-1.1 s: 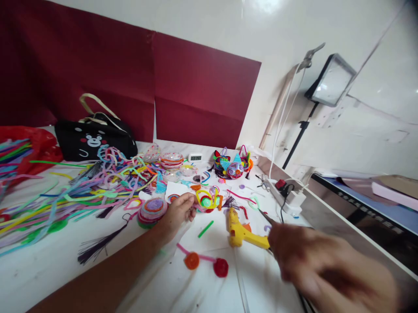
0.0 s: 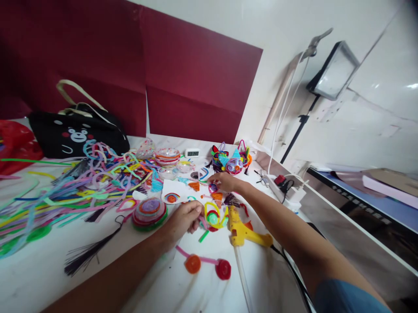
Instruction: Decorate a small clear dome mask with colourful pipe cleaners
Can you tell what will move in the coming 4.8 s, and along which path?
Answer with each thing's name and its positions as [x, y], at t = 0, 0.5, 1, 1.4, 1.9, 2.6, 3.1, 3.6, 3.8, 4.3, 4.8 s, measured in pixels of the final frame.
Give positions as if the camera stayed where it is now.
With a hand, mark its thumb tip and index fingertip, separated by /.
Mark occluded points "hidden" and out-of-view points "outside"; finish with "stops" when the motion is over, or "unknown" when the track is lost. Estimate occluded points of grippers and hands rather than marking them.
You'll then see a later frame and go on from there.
pink, blue and purple pipe cleaner coil: [213, 187] [216, 182] [234, 198] [238, 203] [238, 211] [221, 225] [220, 227] [217, 232] [216, 233] [213, 232] [208, 224]
left hand: [205, 207]/[201, 216] [202, 203]/[201, 208] [200, 206]/[201, 202] [199, 210]/[199, 204] [194, 201]/[196, 202] [219, 218]/[214, 222] [217, 221]/[217, 227] [219, 226]/[222, 228] [220, 227]/[222, 228] [216, 219]/[212, 228] [210, 208]/[206, 216]
right hand: [219, 186]/[208, 184] [222, 181]/[215, 176] [236, 196]/[234, 193] [239, 201]/[236, 198] [238, 207]/[236, 204] [224, 219]/[221, 216] [224, 221]/[220, 219] [225, 225]/[223, 224] [227, 228]/[224, 228] [224, 230]/[220, 234] [221, 238]/[224, 246]

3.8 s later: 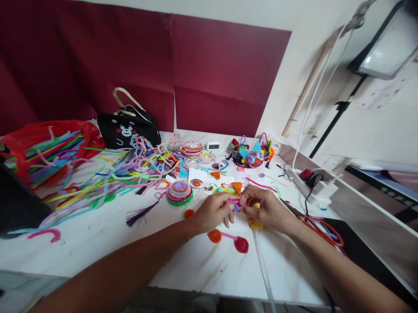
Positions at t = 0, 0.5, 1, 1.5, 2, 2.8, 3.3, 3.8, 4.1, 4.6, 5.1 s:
pink, blue and purple pipe cleaner coil: [235, 206] [232, 205] [227, 198] [232, 193] [230, 190] [229, 187] [225, 181] [220, 176] [221, 182] [222, 186] [223, 186]
left hand: [239, 206]/[240, 208] [235, 199]/[231, 206] [230, 190]/[226, 197] [235, 192]/[233, 181] [235, 200]/[233, 186] [219, 189]/[228, 182] [222, 186]/[223, 178] [216, 178]/[218, 174] [216, 182]/[220, 184] [217, 184]/[220, 187] [220, 185]/[225, 183]
right hand: [245, 208]/[243, 208] [242, 209]/[238, 212] [239, 213]/[241, 221] [241, 199]/[243, 199] [238, 197]/[239, 198] [237, 190]/[240, 192] [233, 183]/[238, 181] [224, 182]/[225, 185] [227, 186]/[227, 189] [225, 190]/[228, 192] [223, 194]/[228, 193]

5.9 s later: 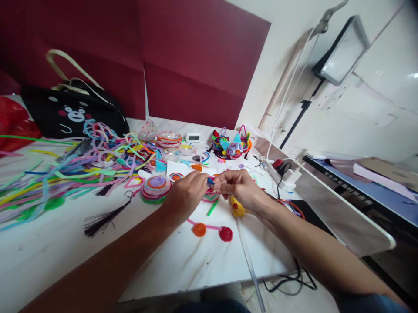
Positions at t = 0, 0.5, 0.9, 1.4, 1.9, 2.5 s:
small clear dome mask with yellow eyes and red nose: [210, 195] [210, 195] [210, 195] [206, 190] [211, 191] [221, 191]
pink, blue and purple pipe cleaner coil: [210, 183] [214, 183] [200, 169] [190, 175] [192, 179] hidden
left hand: [206, 181]/[209, 181] [207, 182]/[212, 183] [192, 168]/[198, 165] [186, 170]/[189, 170] [188, 175]/[188, 179] [198, 181]/[196, 186]
right hand: [211, 189]/[214, 189] [215, 193]/[220, 193] [232, 184]/[232, 187] [205, 203]/[201, 177] [210, 203]/[207, 174] [219, 205]/[217, 175]

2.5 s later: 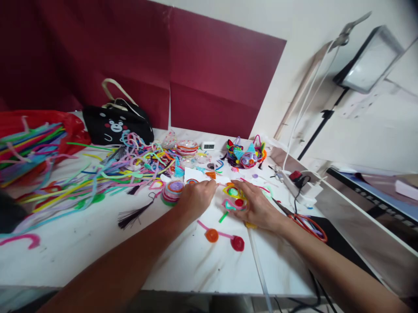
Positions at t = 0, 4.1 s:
small clear dome mask with yellow eyes and red nose: [234, 198] [221, 198]
left hand: [212, 187]/[210, 191] [114, 144]/[111, 142]

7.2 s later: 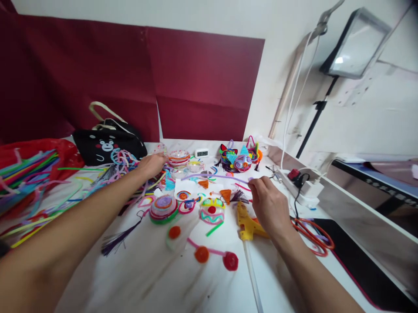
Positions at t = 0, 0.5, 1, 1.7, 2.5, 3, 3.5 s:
tangled bunch of colourful pipe cleaners: [127, 174] [134, 172] [140, 170] [135, 179] [126, 180] stops
right hand: [253, 188]/[249, 186] [251, 186]/[249, 187] [249, 187]/[247, 189] [246, 191]/[244, 192] [244, 193]/[242, 195] stops

